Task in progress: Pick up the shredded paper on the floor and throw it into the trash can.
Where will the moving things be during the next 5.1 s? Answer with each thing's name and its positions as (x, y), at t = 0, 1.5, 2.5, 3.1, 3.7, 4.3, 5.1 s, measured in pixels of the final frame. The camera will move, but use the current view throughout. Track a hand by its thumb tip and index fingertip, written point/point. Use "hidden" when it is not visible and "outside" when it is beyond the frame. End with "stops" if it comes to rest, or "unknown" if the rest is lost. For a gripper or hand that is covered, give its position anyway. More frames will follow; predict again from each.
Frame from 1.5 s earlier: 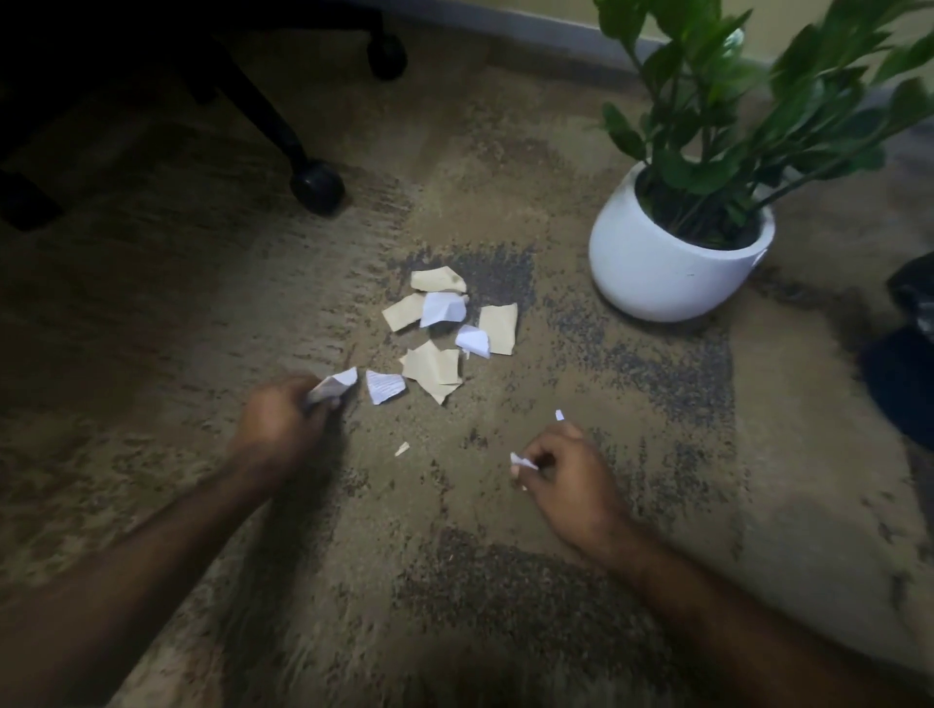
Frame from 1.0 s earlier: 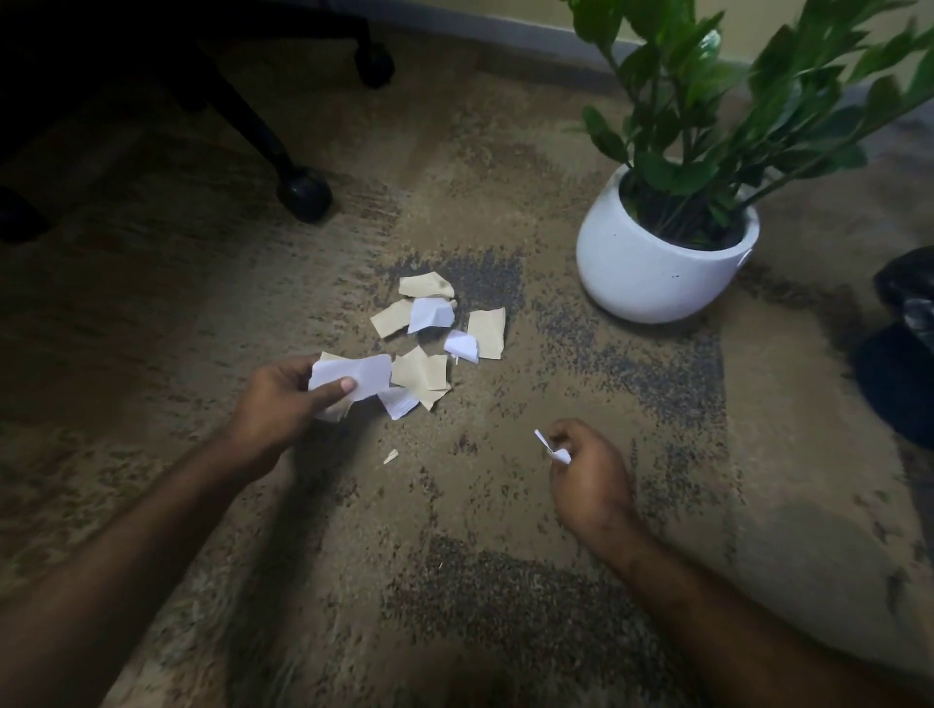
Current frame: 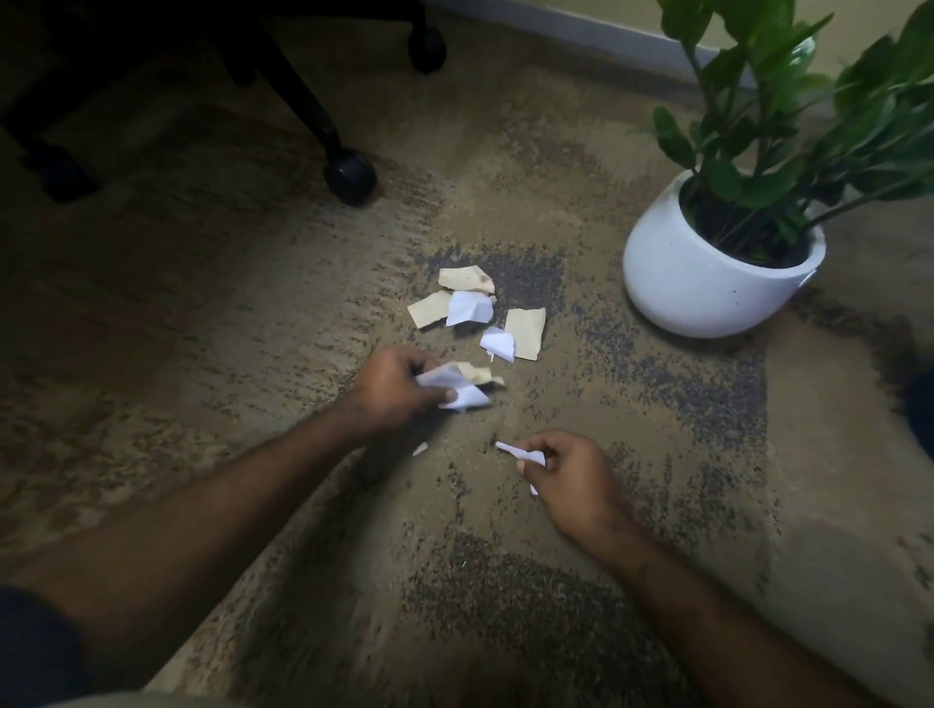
bunch of white and beige paper scraps: (455, 384) (717, 245) outside outside hidden hidden hidden
small white paper strips: (524, 455) (910, 348) hidden hidden hidden hidden hidden
bunch of beige and white torn paper: (458, 299) (458, 299) (458, 299) (458, 299) (458, 299) (471, 297) (469, 321)
left hand: (451, 397)/(440, 390) (721, 257)/(710, 244) outside outside (874, 269)/(897, 271) (469, 320)/(473, 278) (474, 335)/(474, 309)
right hand: (521, 461)/(516, 455) (877, 337)/(876, 333) outside outside outside (653, 365)/(684, 368) (501, 353)/(493, 299)

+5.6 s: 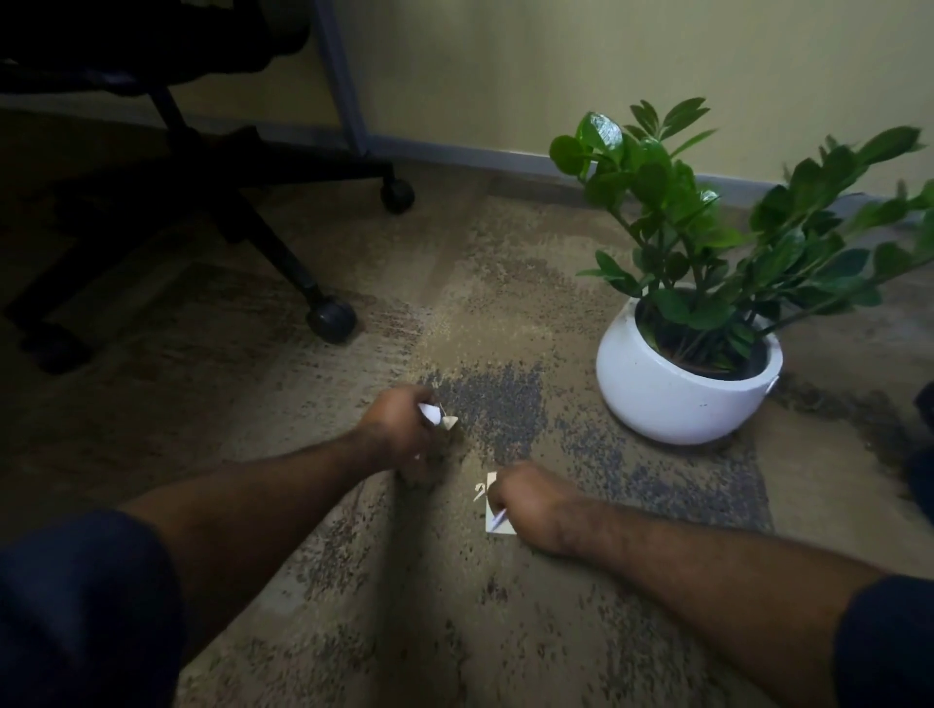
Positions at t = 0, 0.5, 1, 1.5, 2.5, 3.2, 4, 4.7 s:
bunch of beige and white torn paper: (435, 418) (438, 406) (443, 426) (449, 431) (684, 423) outside outside outside
beige paper rectangle with white scrap: (498, 509) (550, 520) (494, 534) (541, 510) outside hidden hidden hidden
left hand: (429, 431)/(433, 425) (429, 406)/(433, 408) (441, 431)/(445, 413) (444, 436)/(444, 415) (672, 420)/(662, 425) outside outside outside
right hand: (512, 511)/(502, 509) (559, 505)/(546, 500) (511, 515)/(493, 513) (564, 505)/(543, 496) outside outside outside outside

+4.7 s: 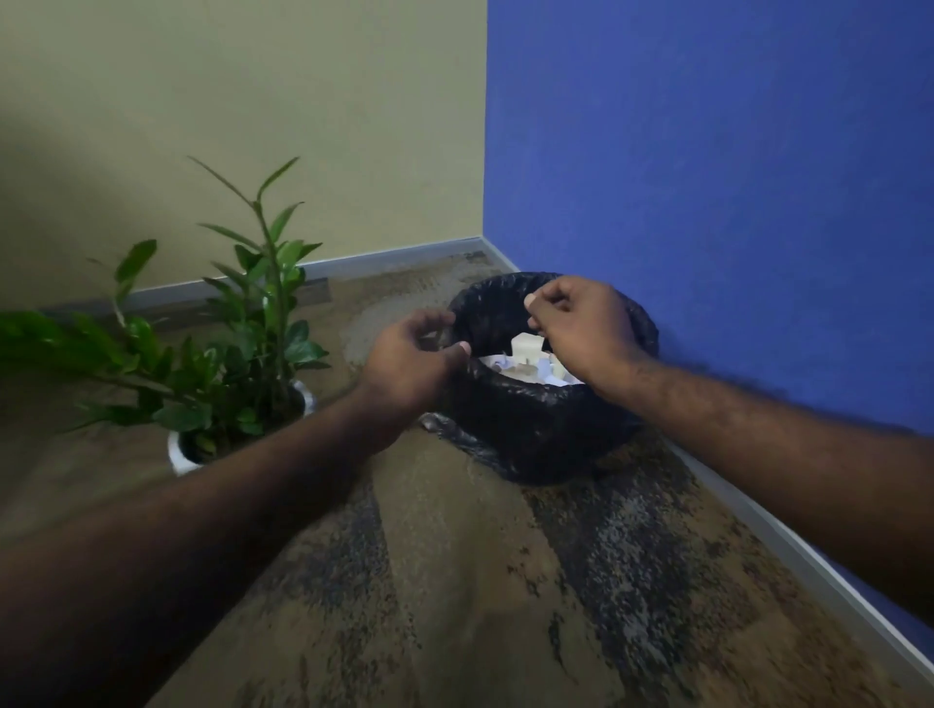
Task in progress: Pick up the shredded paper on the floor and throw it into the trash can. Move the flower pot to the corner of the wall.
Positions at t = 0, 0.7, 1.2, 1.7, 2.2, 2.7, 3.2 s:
white flower pot with green plant: (238, 438) (238, 438) (238, 438) (245, 468) (167, 431) hidden hidden
left hand: (466, 344)/(457, 320) (183, 484)/(178, 472) (168, 448)/(120, 466) (202, 464)/(197, 457) (78, 429)/(81, 424) unknown
right hand: (531, 293)/(530, 312) (282, 446)/(307, 443) (253, 432)/(294, 444) (262, 448)/(284, 435) (213, 409)/(246, 389) unknown

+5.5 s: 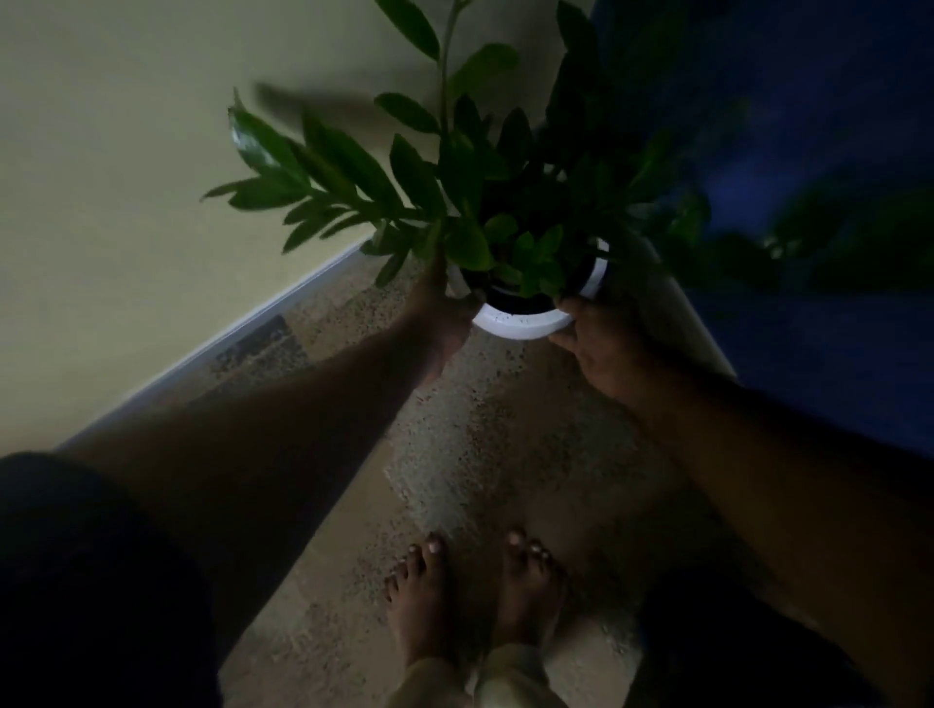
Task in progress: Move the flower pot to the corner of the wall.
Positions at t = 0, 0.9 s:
left hand: (451, 513)/(443, 474) (444, 537)/(380, 391)
right hand: (554, 306)/(566, 294) (534, 549)/(605, 443)

